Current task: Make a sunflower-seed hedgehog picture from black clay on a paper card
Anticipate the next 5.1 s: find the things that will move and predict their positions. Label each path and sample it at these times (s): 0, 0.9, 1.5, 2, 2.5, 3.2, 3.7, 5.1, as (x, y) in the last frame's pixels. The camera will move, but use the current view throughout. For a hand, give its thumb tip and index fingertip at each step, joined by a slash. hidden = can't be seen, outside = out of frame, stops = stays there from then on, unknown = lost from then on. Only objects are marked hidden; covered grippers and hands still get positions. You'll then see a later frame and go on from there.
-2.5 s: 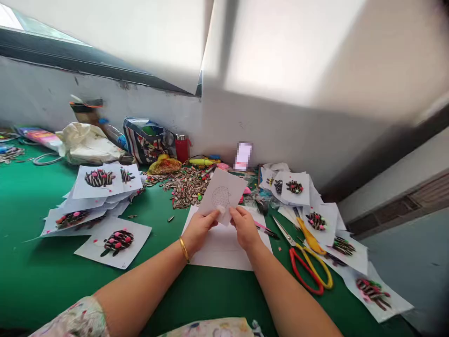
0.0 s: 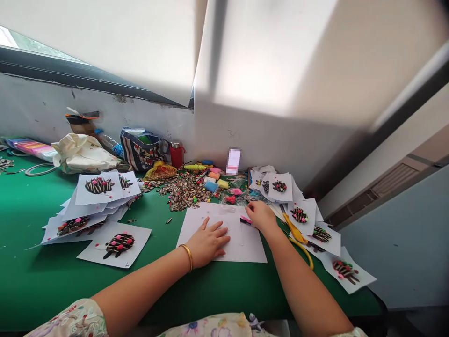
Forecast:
lump of black clay: (248, 199) (219, 200) (222, 212) (225, 214) (225, 214) (226, 213) (225, 213) (231, 207)
clear plastic clay wrapper: (248, 198) (221, 199) (221, 212) (223, 213) (223, 214) (224, 213) (224, 213) (230, 207)
tiny black clay ball: hidden hidden hidden hidden hidden hidden (219, 215) (213, 208)
left hand: (225, 253)/(231, 241) (219, 203)/(216, 199) (217, 214)/(217, 214) (218, 216)/(218, 218) (217, 215)/(217, 218) (216, 213)/(217, 216) (218, 215)/(218, 216) (217, 210)/(213, 203)
right hand: (248, 207)/(249, 208) (229, 206)/(227, 205) (220, 217)/(221, 213) (221, 219)/(221, 215) (222, 219)/(222, 216) (222, 217)/(224, 214) (223, 218)/(222, 212) (229, 211)/(228, 205)

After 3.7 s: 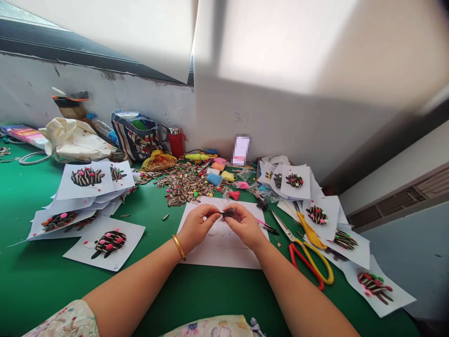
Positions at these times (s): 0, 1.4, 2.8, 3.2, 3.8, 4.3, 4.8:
lump of black clay: (228, 213) (236, 205) stops
clear plastic clay wrapper: (227, 213) (233, 205) stops
tiny black clay ball: (220, 214) (214, 207) (214, 215) (216, 215) (213, 224) (217, 227) (217, 227)
left hand: (219, 214)/(220, 215) (217, 209)/(214, 201) (215, 214)/(216, 217) (218, 215)/(217, 219) (213, 224)/(213, 224) (216, 228)/(219, 226) (216, 226)/(219, 227)
right hand: (225, 218)/(225, 211) (233, 210)/(232, 203) (230, 215)/(228, 207) stops

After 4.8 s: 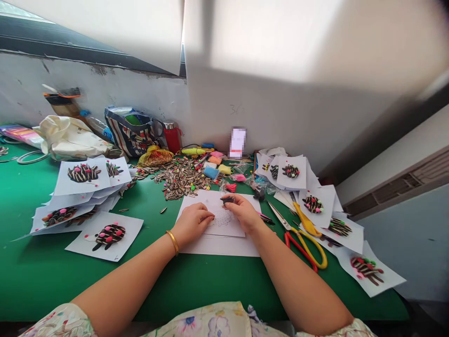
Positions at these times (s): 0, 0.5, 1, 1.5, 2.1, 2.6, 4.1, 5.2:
lump of black clay: (228, 198) (228, 199) (228, 197) (241, 200) hidden hidden (240, 200) (240, 200)
clear plastic clay wrapper: (227, 198) (227, 199) (227, 197) (237, 199) hidden hidden (238, 199) (238, 199)
red clay in a clear bag: (231, 187) (231, 187) (231, 187) (231, 187) (228, 186) (226, 192) (221, 209) (224, 203)
tiny red clay ball: hidden hidden hidden hidden hidden hidden (212, 211) (206, 204)
left hand: (212, 218)/(216, 218) (203, 219)/(216, 219) (213, 233)/(218, 210) (209, 225)/(216, 205) (208, 214)/(211, 202) (210, 197)/(210, 193) (215, 211)/(213, 213) (207, 202)/(204, 204)
right hand: (225, 205)/(223, 198) (225, 205)/(223, 198) (228, 201)/(224, 196) (246, 197)/(244, 189) (231, 187)/(232, 185) (228, 198)/(224, 190) (221, 214)/(217, 211) (224, 208)/(223, 202)

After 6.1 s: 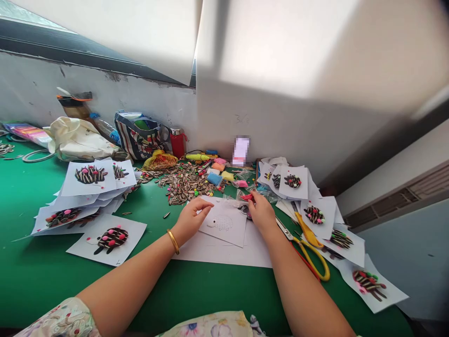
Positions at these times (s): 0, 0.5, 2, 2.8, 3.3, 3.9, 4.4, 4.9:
tiny red clay ball: (211, 205) (210, 208) (210, 208) (208, 214) (207, 217) stops
left hand: (210, 207)/(214, 208) (211, 206)/(208, 212) (210, 207)/(212, 213) (207, 214)/(208, 216) (206, 216)/(207, 217) (206, 216)/(209, 219) (202, 218)/(208, 220) (202, 219)/(209, 222)
right hand: (251, 201)/(249, 192) (242, 206)/(240, 196) (227, 220)/(221, 220) (226, 225)/(219, 220) stops

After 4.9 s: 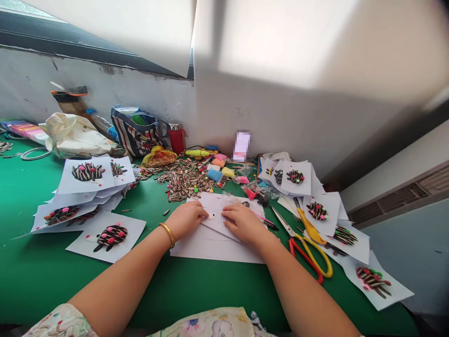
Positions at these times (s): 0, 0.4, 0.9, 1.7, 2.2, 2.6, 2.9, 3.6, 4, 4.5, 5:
lump of black clay: (246, 204) (246, 204) (246, 204) (246, 204) (246, 204) (247, 204) (224, 205) (214, 209) (210, 204) (208, 206) (202, 199)
clear plastic clay wrapper: (243, 203) (243, 203) (243, 203) (243, 203) (243, 203) (244, 203) (224, 204) (221, 206) (238, 200) (239, 195) (234, 192)
left hand: (201, 216)/(209, 219) (206, 216)/(213, 212) (211, 222)/(217, 209) (212, 228)/(218, 208) (212, 228)/(218, 208) (212, 227)/(219, 208) (219, 217)/(219, 204) (215, 208)/(216, 205) (211, 204)/(214, 196) (212, 204)/(208, 205) (210, 201)/(207, 195)
right hand: (225, 222)/(219, 216) (225, 222)/(219, 216) (227, 224)/(219, 215) (262, 197)/(270, 194) (263, 199)/(267, 192) (253, 204)/(251, 205) (234, 208)/(230, 204) (232, 211)/(226, 207) (251, 201)/(244, 199) (240, 202)/(239, 195) (241, 199)/(240, 200)

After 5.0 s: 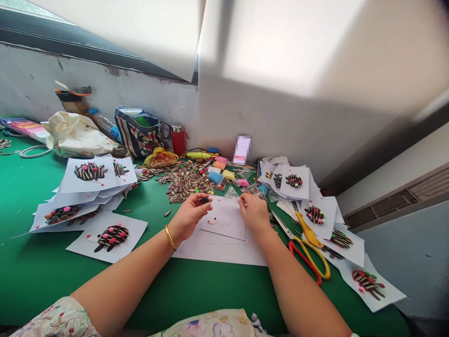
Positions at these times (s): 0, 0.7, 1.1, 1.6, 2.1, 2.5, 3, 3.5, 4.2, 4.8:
lump of black clay: (205, 200) (215, 205) (219, 214) (218, 218) (216, 211) (218, 217) (218, 222) (220, 224) (222, 224) (218, 221)
left hand: (212, 203)/(209, 197) (216, 207)/(219, 201) (223, 213)/(219, 206) (220, 213)/(224, 219) (216, 208)/(221, 211) (220, 214)/(220, 209) (223, 220)/(226, 222) (223, 219)/(224, 226) (223, 223)/(226, 226) (223, 218)/(223, 222)
right hand: (242, 202)/(241, 203) (228, 211)/(227, 200) (218, 219)/(217, 210) (217, 227)/(214, 208) (210, 220)/(210, 205) (216, 221)/(213, 211) (215, 229)/(213, 213) (215, 231)/(212, 212) (216, 226)/(215, 219) (215, 233)/(214, 213)

